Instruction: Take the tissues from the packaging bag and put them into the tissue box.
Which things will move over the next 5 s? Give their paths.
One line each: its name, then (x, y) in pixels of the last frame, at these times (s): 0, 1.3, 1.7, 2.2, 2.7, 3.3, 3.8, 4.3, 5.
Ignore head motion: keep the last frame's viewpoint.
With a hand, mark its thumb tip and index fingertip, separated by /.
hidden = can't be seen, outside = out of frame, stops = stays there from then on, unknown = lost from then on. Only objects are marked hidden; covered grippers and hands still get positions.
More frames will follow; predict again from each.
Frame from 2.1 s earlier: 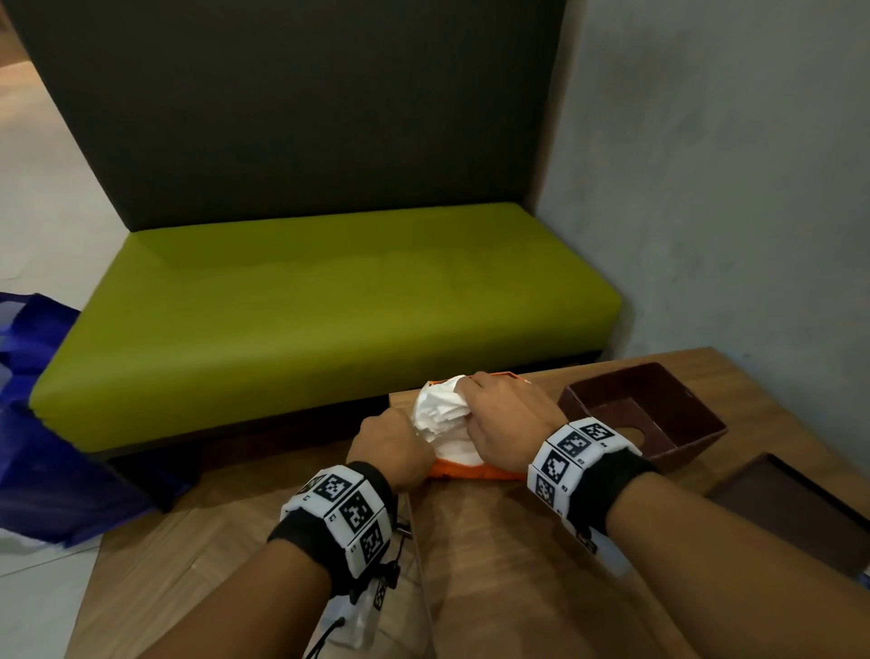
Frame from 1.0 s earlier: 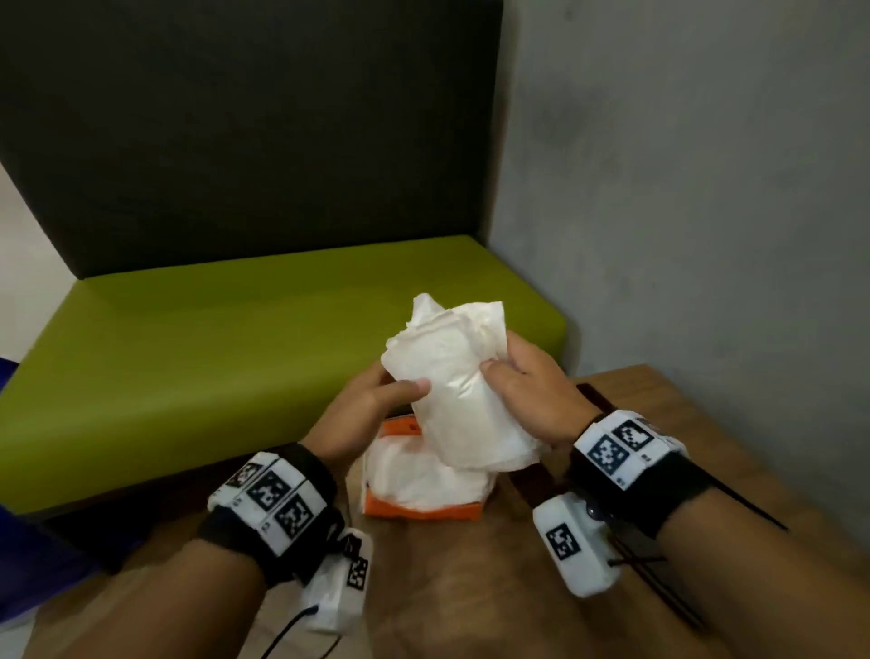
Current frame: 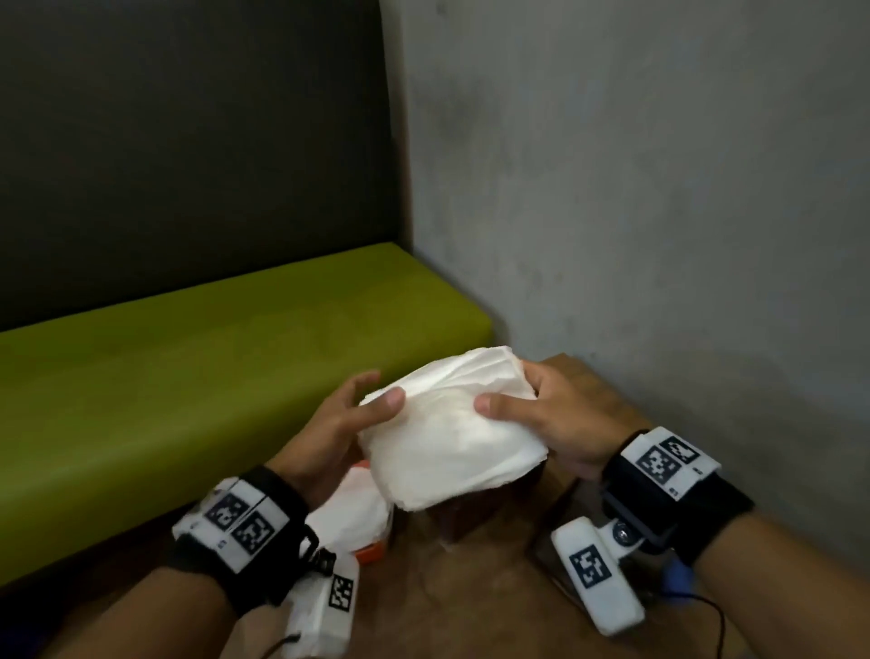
stack of white tissues: (451, 429) (483, 427) (482, 434) (476, 451) (490, 447) (489, 450) (493, 443) (494, 445) (472, 451)
left hand: (417, 404)/(402, 370) (456, 428)/(442, 419) (451, 427)/(424, 419) (442, 435)/(431, 431) (463, 468)/(462, 449) (464, 433)/(465, 427) (451, 415)/(451, 423) (472, 462)/(471, 444) (277, 479)/(236, 463)
right hand: (473, 409)/(468, 380) (499, 401)/(504, 379) (495, 418)/(508, 377) (494, 442)/(494, 401) (514, 444)/(485, 428) (500, 440)/(498, 436) (510, 451)/(522, 462) (503, 442)/(478, 436) (326, 485)/(311, 489)

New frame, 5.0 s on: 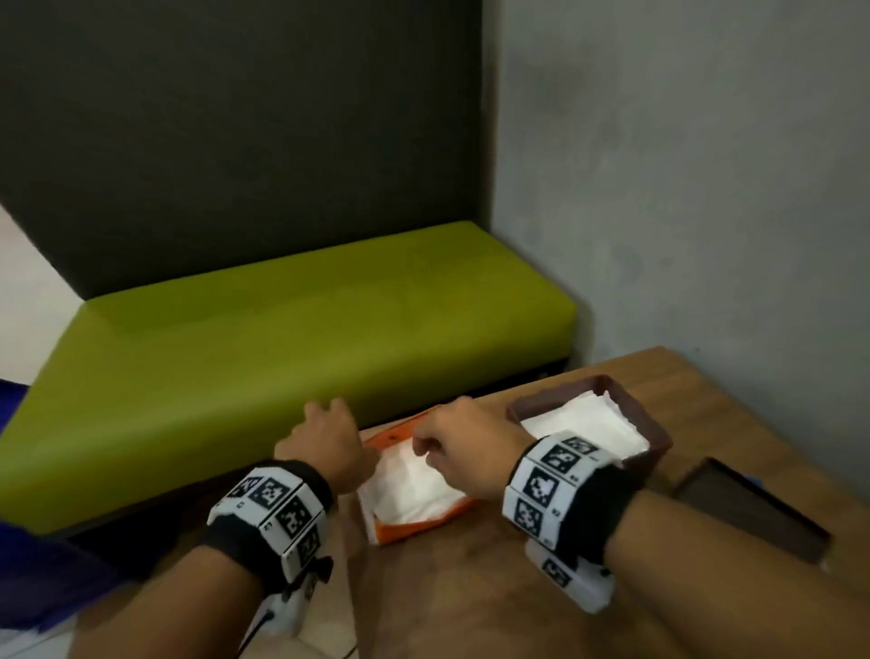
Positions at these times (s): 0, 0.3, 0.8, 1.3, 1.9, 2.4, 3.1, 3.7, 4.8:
orange plastic tissue bag: (413, 484) (414, 457) (412, 493) (418, 510) (421, 511) (419, 511) (484, 429) stops
stack of white tissues: (413, 485) (395, 486) (397, 494) (393, 462) (411, 429) (451, 429) (553, 400) (572, 394) (595, 406)
left hand: (383, 440)/(345, 421) (373, 504)/(363, 509) (375, 479)/(376, 478) (371, 482)/(384, 461) (407, 438)/(397, 442) (403, 458)/(378, 450) (564, 357)/(562, 340) (571, 377)/(551, 355) (576, 394)/(549, 380)
right hand: (433, 452)/(419, 454) (408, 518)/(395, 486) (405, 521)/(395, 476) (363, 491)/(388, 457) (411, 448)/(412, 453) (451, 404)/(449, 400) (567, 324)/(549, 328) (597, 371)/(580, 366) (601, 374)/(620, 360)

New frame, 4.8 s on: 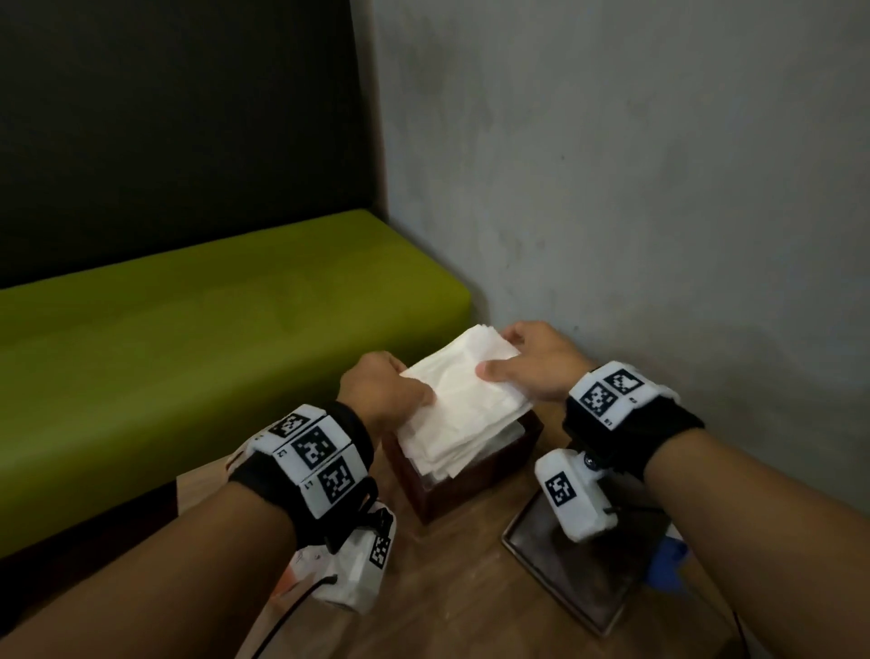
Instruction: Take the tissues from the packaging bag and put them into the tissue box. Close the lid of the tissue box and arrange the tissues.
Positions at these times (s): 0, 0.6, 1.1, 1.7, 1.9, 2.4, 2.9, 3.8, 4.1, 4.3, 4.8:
stack of white tissues: (461, 401) (465, 427) (470, 441) (475, 427) (484, 418) (489, 414) (463, 428) hidden hidden hidden hidden
brown woven tissue box: (466, 462) (466, 462) (466, 462) (466, 462) (466, 462) (466, 462) (466, 462) (471, 457) (472, 460) (472, 460) (478, 441)
flat brown tissue box lid: (585, 554) (585, 554) (585, 554) (585, 554) (585, 554) (604, 499) (499, 340) (468, 413) (470, 417) (470, 419) (485, 424)
left hand: (440, 391)/(415, 378) (435, 412)/(429, 384) (457, 465)/(463, 415) (459, 461)/(458, 431) (473, 438)/(467, 416) (489, 429)/(474, 429) (413, 365)/(424, 374) (410, 413)/(401, 432) (410, 434)/(403, 443) (410, 433)/(400, 448) (421, 439)/(409, 402)
right hand: (461, 368)/(486, 348) (479, 402)/(493, 388) (489, 402)/(467, 404) (488, 407)/(470, 397) (575, 406)/(570, 401) (594, 410)/(595, 412) (553, 315)/(540, 301) (517, 380)/(515, 380) (518, 381)/(514, 383) (517, 383)/(514, 385) (528, 397)/(517, 392)

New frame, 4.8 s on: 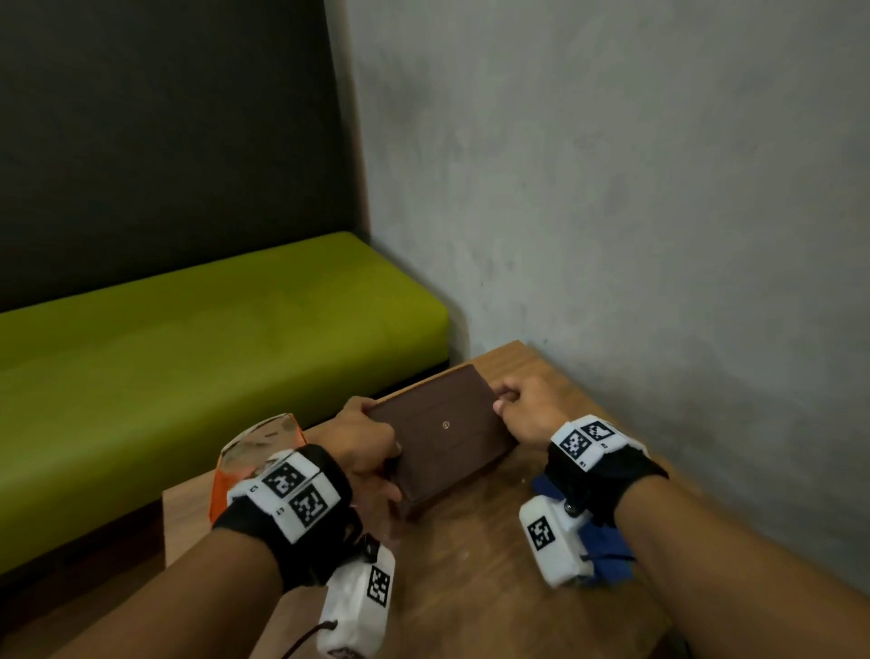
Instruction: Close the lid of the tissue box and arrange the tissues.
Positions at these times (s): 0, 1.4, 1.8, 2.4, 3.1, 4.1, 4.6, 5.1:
stack of white tissues: hidden (471, 448) (466, 450) (463, 456) (436, 453) (448, 457) (455, 460) (457, 455)
brown woven tissue box: (446, 448) (468, 477) (466, 480) stops
left hand: (392, 447)/(383, 414) (454, 433)/(446, 425) (459, 442)/(444, 431) (450, 442)/(441, 452) (455, 478)/(431, 452) stops
right hand: (494, 406)/(484, 402) (500, 446)/(514, 427) (471, 441)/(480, 438) (482, 451)/(486, 463) (436, 457)/(448, 465) (435, 457)/(432, 462) (449, 445)/(452, 456) (449, 425)/(448, 431)

